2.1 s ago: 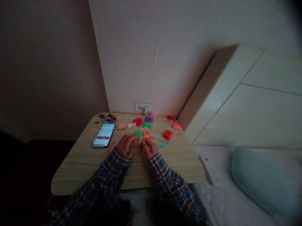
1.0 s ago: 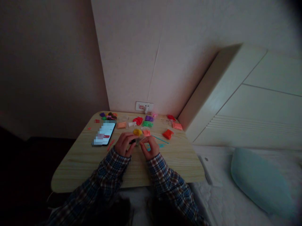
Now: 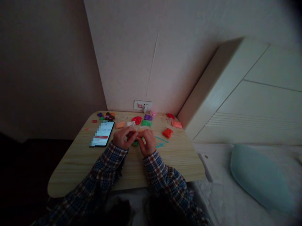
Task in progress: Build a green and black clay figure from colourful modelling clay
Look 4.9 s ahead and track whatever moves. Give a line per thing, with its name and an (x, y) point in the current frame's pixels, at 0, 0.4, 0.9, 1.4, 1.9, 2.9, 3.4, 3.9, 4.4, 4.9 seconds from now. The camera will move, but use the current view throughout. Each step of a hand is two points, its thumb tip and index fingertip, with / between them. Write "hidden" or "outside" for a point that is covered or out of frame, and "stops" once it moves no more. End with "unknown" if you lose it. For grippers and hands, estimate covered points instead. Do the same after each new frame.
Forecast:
small clear bag of yellow clay: (139, 130) (142, 131) (140, 128) (140, 128) (141, 129) (108, 129) (112, 130) (119, 137) (126, 143) (128, 144)
green and black clay figure: (134, 141) (134, 141) (134, 141) (134, 141) (134, 141) (135, 137) (135, 136) (137, 137) stops
left hand: (136, 133)/(136, 134) (135, 138)/(137, 135) (136, 137)/(136, 133) (134, 137)/(137, 133) (138, 140)/(141, 130) (115, 124)/(111, 125) (119, 127)/(118, 126) unknown
right hand: (136, 136)/(136, 140) (138, 137)/(135, 139) (137, 138)/(135, 139) (139, 137)/(137, 138) (138, 140)/(137, 141) (140, 140)/(139, 132) (135, 136)/(137, 134) (143, 141)/(143, 128) (137, 145)/(130, 144) (130, 148)/(130, 150)

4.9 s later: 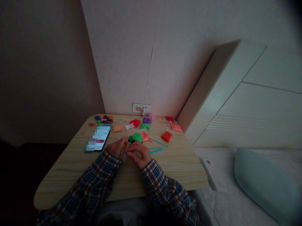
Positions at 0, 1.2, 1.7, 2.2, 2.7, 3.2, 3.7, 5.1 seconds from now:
small clear bag of yellow clay: (125, 148) (123, 144) (131, 144) (130, 146) (129, 149) (131, 147) (129, 148) (133, 147)
left hand: (128, 146)/(127, 145) (124, 151)/(122, 150) (127, 153)/(125, 156) (126, 151)/(126, 155) (125, 150)/(126, 153) (126, 151)/(127, 154) (126, 155)/(126, 159) (130, 153)/(126, 162)
right hand: (126, 153)/(126, 155) (127, 156)/(127, 158) (129, 155)/(130, 159) (125, 157)/(126, 159) (126, 156)/(127, 159) (129, 153)/(129, 157) (128, 156)/(129, 161) (133, 156)/(135, 164)

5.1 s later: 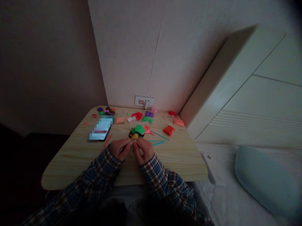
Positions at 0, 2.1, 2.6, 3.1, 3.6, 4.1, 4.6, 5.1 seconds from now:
small clear bag of yellow clay: (134, 137) (145, 136) (145, 133) (142, 139) (137, 139) (135, 138) (135, 139) (137, 143)
left hand: (132, 143)/(128, 151) (142, 140)/(141, 142) (138, 137)/(142, 132) (143, 149)/(148, 135) (141, 144)/(143, 133) (139, 141)/(139, 133) (138, 141)/(137, 137) (140, 146)/(139, 143)
right hand: (135, 145)/(136, 154) (142, 143)/(139, 150) (144, 140)/(142, 148) (144, 145)/(144, 152) (149, 139)/(149, 146) (143, 139)/(141, 139) (141, 141)/(140, 140) (140, 142)/(140, 145)

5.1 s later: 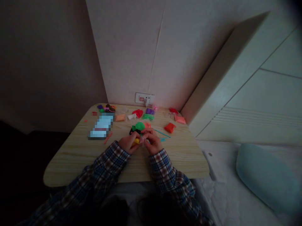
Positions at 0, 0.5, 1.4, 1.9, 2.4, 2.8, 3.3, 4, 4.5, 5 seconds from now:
small clear bag of yellow clay: (138, 141) (136, 140) (137, 140) (136, 139) (135, 140) (134, 139) (135, 140) (137, 140) (137, 139) (128, 133)
left hand: (140, 144)/(139, 140) (137, 142)/(136, 136) (138, 141)/(136, 136) (138, 141)/(136, 136) (137, 140)/(136, 136) (133, 141)/(134, 135) (134, 142)/(135, 136) (140, 138)/(136, 137) (137, 140)/(137, 136) (132, 138)/(130, 128)
right hand: (141, 140)/(140, 143) (139, 142)/(138, 140) (136, 144)/(139, 143) (139, 142)/(140, 142) (138, 143)/(138, 143) (141, 140)/(139, 139) (138, 144)/(136, 141) (137, 144)/(137, 142) (140, 142)/(140, 142) (152, 135)/(149, 132)

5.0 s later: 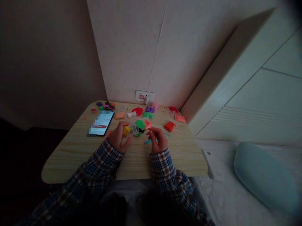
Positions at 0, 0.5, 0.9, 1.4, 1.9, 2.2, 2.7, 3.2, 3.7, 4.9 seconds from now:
small clear bag of yellow clay: (128, 131) (125, 127) (120, 125) (121, 130) (120, 130) (120, 131) (119, 131) (118, 131) hidden hidden
small pinch of yellow clay: (150, 130) (151, 129) (152, 130) (148, 130) (147, 130) (148, 130) (147, 130) (148, 131) (147, 130) (136, 125)
left hand: (131, 136)/(130, 126) (130, 128)/(126, 126) (126, 127)/(121, 121) (128, 124)/(127, 128) (128, 127)/(124, 133) (128, 130)/(125, 133) (126, 131)/(122, 129) (121, 125)/(111, 119) (135, 133)/(136, 132) (138, 127)/(135, 128)
right hand: (151, 133)/(149, 130) (150, 133)/(150, 128) (151, 131)/(150, 132) (148, 132)/(147, 130) (147, 132)/(147, 130) (147, 132)/(147, 131) (147, 132)/(147, 131) (147, 132)/(147, 131) (146, 130)/(148, 131) (137, 126)/(135, 126)

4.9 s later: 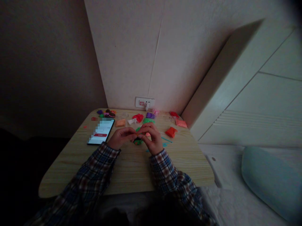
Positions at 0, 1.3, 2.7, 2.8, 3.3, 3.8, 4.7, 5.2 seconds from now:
small pinch of yellow clay: (137, 133) (136, 135) (145, 128) (146, 128) (147, 127) (148, 128) (146, 128) (144, 129)
left hand: (139, 136)/(136, 137) (137, 138)/(133, 141) (134, 134)/(131, 132) (132, 132)/(129, 132) (131, 132)/(129, 129) (130, 131)/(128, 128) stops
right hand: (138, 134)/(137, 134) (136, 138)/(136, 139) (148, 129)/(144, 129) (149, 128)/(146, 129) (150, 128)/(146, 127) (148, 128)/(149, 128) (147, 129)/(147, 128) (146, 130)/(144, 130)

